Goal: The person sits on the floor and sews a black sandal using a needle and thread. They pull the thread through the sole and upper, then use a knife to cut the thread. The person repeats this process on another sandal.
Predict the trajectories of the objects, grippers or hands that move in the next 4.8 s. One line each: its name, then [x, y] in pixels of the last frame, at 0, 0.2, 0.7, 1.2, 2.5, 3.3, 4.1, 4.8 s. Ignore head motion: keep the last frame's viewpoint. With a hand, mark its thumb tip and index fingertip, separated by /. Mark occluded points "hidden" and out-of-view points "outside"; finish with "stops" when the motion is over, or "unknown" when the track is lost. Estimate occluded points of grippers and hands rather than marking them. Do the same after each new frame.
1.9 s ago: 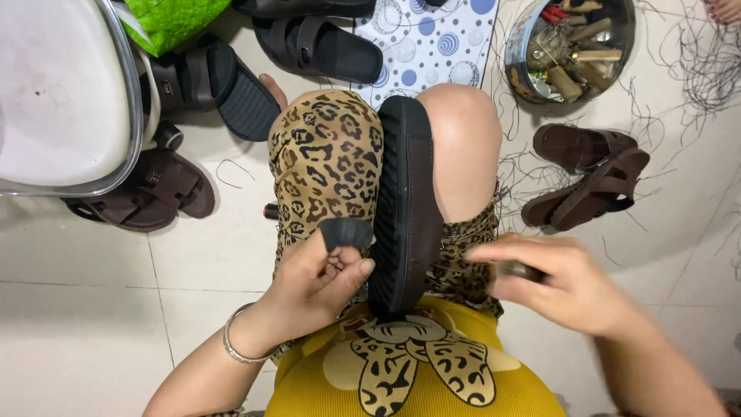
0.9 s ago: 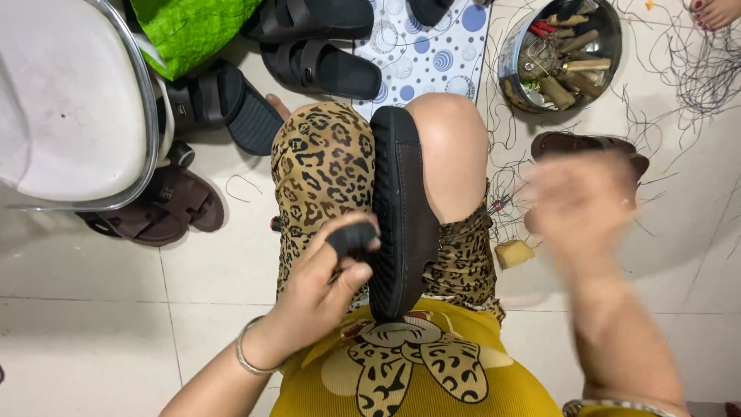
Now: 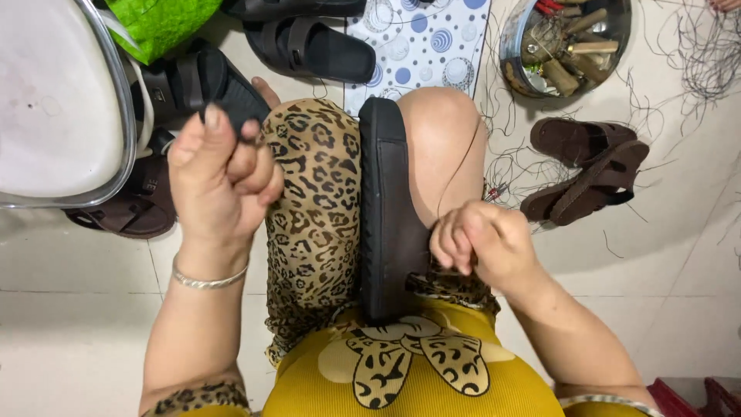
sewing awl needle: hidden [576, 189] [439, 262] [406, 258] [468, 258] hidden [551, 206] [446, 250]
black sewing thread: [446, 191] [444, 236] [459, 228] [463, 224] [430, 264] [442, 239] [451, 244] [465, 219]
left hand: [223, 115]/[254, 144] [194, 141]/[202, 139] [380, 287]/[375, 202] [384, 280]/[377, 200] [403, 292]/[393, 299] [338, 307]/[325, 316] [180, 136]/[160, 121] [381, 286]/[377, 193]
right hand: [466, 229]/[470, 270] [541, 191]/[553, 156] [452, 278]/[418, 259] [421, 266]/[412, 247] [436, 264]/[434, 265] [610, 192]/[620, 162] [519, 214]/[535, 159] [460, 270]/[422, 245]

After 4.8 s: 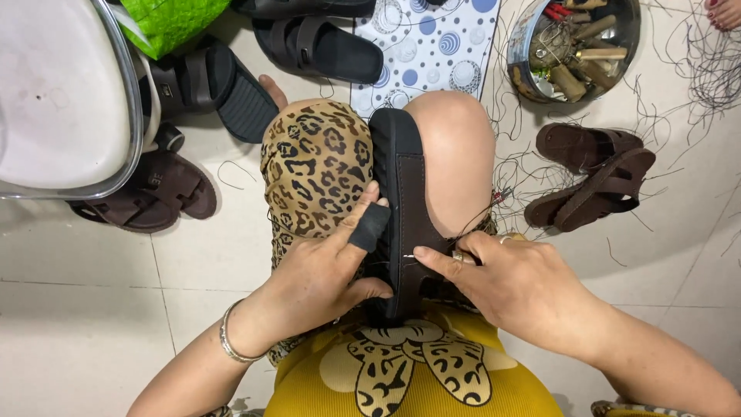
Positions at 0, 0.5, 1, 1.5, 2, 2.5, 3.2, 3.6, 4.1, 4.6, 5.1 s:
sewing awl needle: [449, 257] [416, 256] [438, 257] [489, 312] [694, 160] [461, 290] [504, 254] [444, 256] [405, 249] [436, 260] [484, 298]
black sewing thread: [469, 226] [373, 261] [414, 255] [424, 271] [375, 259] [419, 280] [443, 239] [480, 219] [471, 217] [456, 235] [419, 266]
left hand: [382, 292]/[380, 198] [370, 284]/[361, 240] [379, 278]/[376, 276] [323, 242]/[309, 213] [357, 282]/[333, 302] [353, 181]/[346, 189] [225, 168]/[196, 136] [383, 288]/[382, 199] [387, 284]/[378, 197] [380, 266]/[371, 271] [334, 237]/[321, 205]
right hand: [463, 277]/[424, 252] [419, 266]/[415, 239] [468, 264]/[453, 230] [460, 317]/[458, 322] [666, 138]/[663, 139] [467, 296]/[466, 294] [510, 240]/[500, 197] [459, 274]/[424, 253] [415, 256]/[418, 236] [448, 264]/[436, 230] [454, 317]/[455, 320]

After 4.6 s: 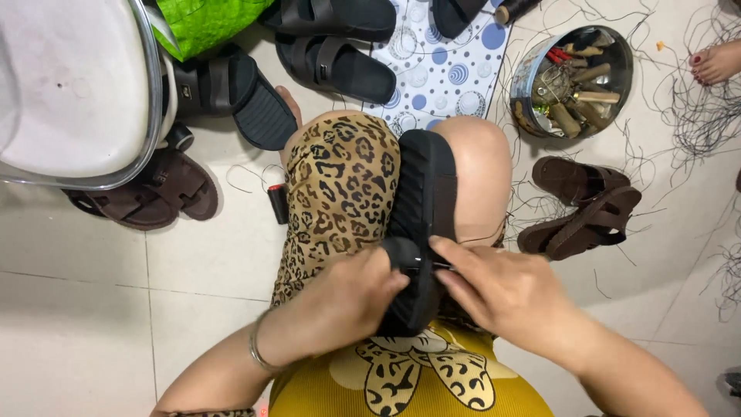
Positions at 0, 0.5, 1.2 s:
sewing awl needle: [443, 265] [490, 303] hidden
black sewing thread: [463, 242] [430, 268] [445, 245]
left hand: [388, 269]/[379, 273] [349, 237]/[340, 204] [360, 276]/[328, 297]
right hand: [454, 270]/[445, 236] [461, 320]/[462, 323] [574, 210]/[574, 201]

